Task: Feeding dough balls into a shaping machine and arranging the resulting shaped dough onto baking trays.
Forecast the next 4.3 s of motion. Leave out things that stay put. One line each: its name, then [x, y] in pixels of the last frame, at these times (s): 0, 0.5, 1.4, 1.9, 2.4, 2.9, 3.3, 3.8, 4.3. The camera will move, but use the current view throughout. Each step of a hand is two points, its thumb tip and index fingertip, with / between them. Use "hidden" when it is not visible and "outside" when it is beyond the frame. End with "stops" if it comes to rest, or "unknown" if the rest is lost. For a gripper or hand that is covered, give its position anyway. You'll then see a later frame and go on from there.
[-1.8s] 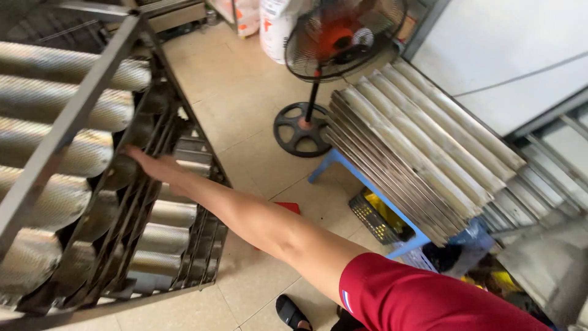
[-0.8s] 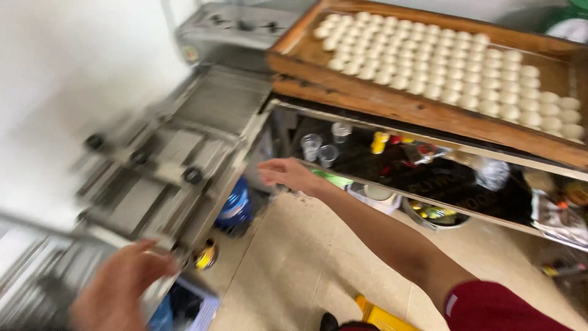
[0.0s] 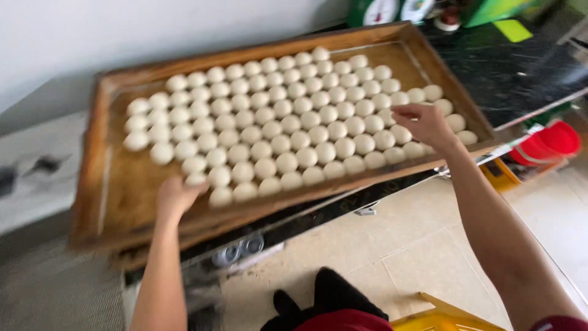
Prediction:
round dough ball: [196, 180] [166, 178] [46, 231] [13, 235] [22, 214] outside hidden hidden hidden
round dough ball: [432, 93] [424, 93] [67, 128] outside hidden hidden hidden hidden hidden
round dough ball: [194, 165] [194, 165] [74, 201] [20, 216] outside hidden hidden hidden hidden
round dough ball: [136, 142] [136, 142] [136, 142] [136, 142] [136, 142] [136, 142] [135, 145] [137, 161] [100, 180]
round dough ball: [321, 54] [321, 54] [321, 54] [321, 54] [321, 54] [321, 54] [321, 54] [326, 62] [233, 97]
left hand: [208, 185]/[190, 186] [158, 173]/[161, 171] [34, 203]/[38, 197] outside outside outside [111, 137]/[112, 139] [133, 151]/[118, 154] [138, 124]/[133, 134]
right hand: [395, 119]/[393, 111] [379, 109]/[379, 103] [75, 130]/[68, 119] outside outside outside [150, 78]/[155, 71] [324, 58]/[339, 61] unknown

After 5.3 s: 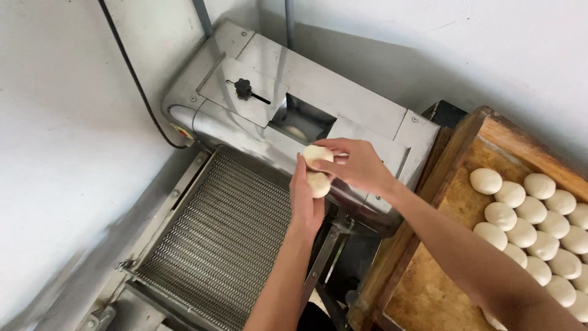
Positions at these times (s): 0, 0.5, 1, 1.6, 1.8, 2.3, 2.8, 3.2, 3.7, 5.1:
round dough ball: [317, 185] [316, 162] [299, 136] hidden hidden hidden hidden hidden hidden hidden
round dough ball: [318, 156] [296, 129] hidden hidden hidden hidden hidden hidden hidden hidden
left hand: [296, 159]/[315, 151] [278, 162]/[304, 145] [264, 236]/[292, 215] outside outside outside outside outside outside outside
right hand: [317, 155]/[313, 141] [321, 149]/[319, 138] [356, 130]/[352, 113] outside outside outside outside outside outside outside

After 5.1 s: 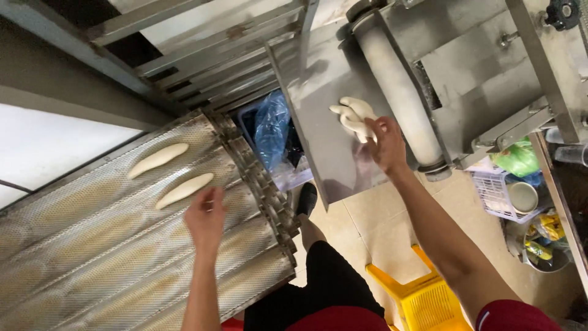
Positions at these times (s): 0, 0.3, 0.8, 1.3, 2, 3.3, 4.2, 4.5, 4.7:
elongated dough roll: [358, 128] [360, 139] [220, 210] [211, 212] stops
elongated dough roll: hidden hidden [325, 146] [364, 126] [303, 212] [225, 244] stops
elongated dough roll: [360, 108] [360, 108] [360, 108] [360, 108] [360, 108] [372, 100] [246, 272] stops
left hand: [220, 189]/[217, 187] [307, 172]/[307, 167] [197, 220]/[204, 213] [189, 231]/[183, 222] [284, 208]/[284, 195] [313, 186]/[310, 178] [219, 289]/[209, 288] [247, 234]/[246, 225] [284, 190]/[282, 182]
right hand: [369, 140]/[367, 121] [363, 150]/[361, 133] [225, 227]/[214, 210] [360, 129]/[369, 115] [311, 213]/[304, 199] [365, 112]/[375, 94] [277, 255]/[270, 245] [357, 123]/[365, 114] [355, 120]/[355, 112]

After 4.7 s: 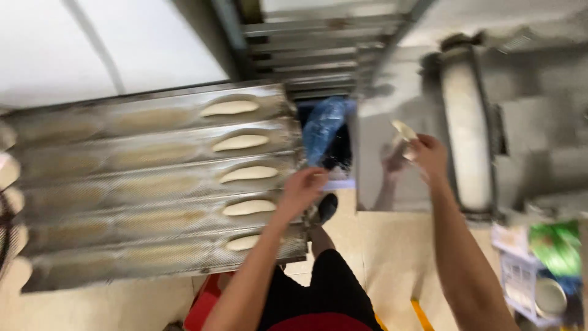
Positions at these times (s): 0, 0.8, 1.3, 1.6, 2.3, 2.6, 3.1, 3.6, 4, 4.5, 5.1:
elongated dough roll: [405, 132] [152, 112] [156, 123] [156, 123] hidden hidden hidden hidden hidden hidden hidden
left hand: [324, 177]/[324, 171] [129, 105]/[129, 108] [232, 143]/[249, 143] [520, 281]/[518, 277] outside outside outside outside outside outside outside
right hand: [410, 143]/[413, 137] [153, 118]/[148, 106] [299, 121]/[269, 101] outside outside outside outside unknown

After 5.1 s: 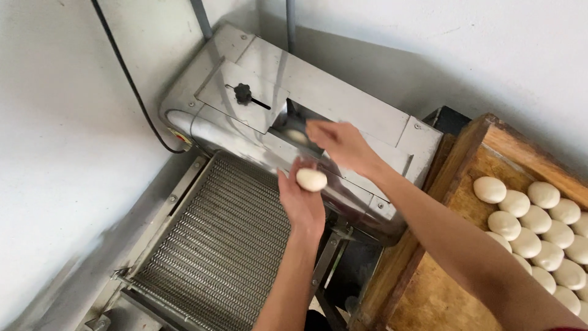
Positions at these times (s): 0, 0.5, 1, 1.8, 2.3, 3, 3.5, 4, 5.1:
round dough ball: [311, 179] [303, 139] hidden hidden hidden hidden hidden hidden hidden
round dough ball: [490, 189] [490, 189] [496, 192] [464, 224] [437, 251] [322, 196] [320, 204] [330, 172] hidden
round dough ball: outside outside outside outside [532, 206] [294, 145] hidden hidden hidden
round dough ball: [543, 194] [543, 194] [543, 194] [542, 192] [481, 225] [320, 167] [307, 137] hidden hidden
left hand: [279, 172]/[301, 157] [312, 195]/[322, 173] [510, 200]/[496, 191] [548, 197]/[531, 187] [481, 230]/[461, 201] [307, 166]/[312, 160] [288, 180]/[307, 166] [287, 175]/[312, 154] outside
right hand: [312, 133]/[309, 129] [331, 115]/[331, 95] outside outside [518, 217]/[519, 186] [318, 162]/[319, 150] [303, 142]/[303, 129] [326, 189]/[324, 160] outside

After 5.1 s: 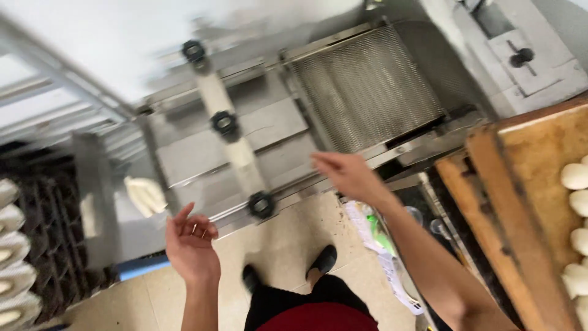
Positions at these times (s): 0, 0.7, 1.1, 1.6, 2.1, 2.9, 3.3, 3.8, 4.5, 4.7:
elongated dough roll: [152, 193] [156, 183] [25, 199] outside outside stops
elongated dough roll: hidden hidden hidden hidden outside [29, 182] outside outside outside outside
elongated dough roll: hidden hidden hidden hidden hidden hidden [128, 193] [128, 193] [129, 185] [173, 184]
left hand: [168, 221]/[192, 207] outside/[13, 294] outside/[27, 231] outside outside [29, 227]/[46, 219] outside outside outside outside
right hand: [316, 166]/[311, 155] [162, 185]/[176, 183] [22, 208]/[31, 190] outside outside [95, 187]/[107, 172] outside outside [123, 185]/[130, 179] [170, 188]/[185, 184]

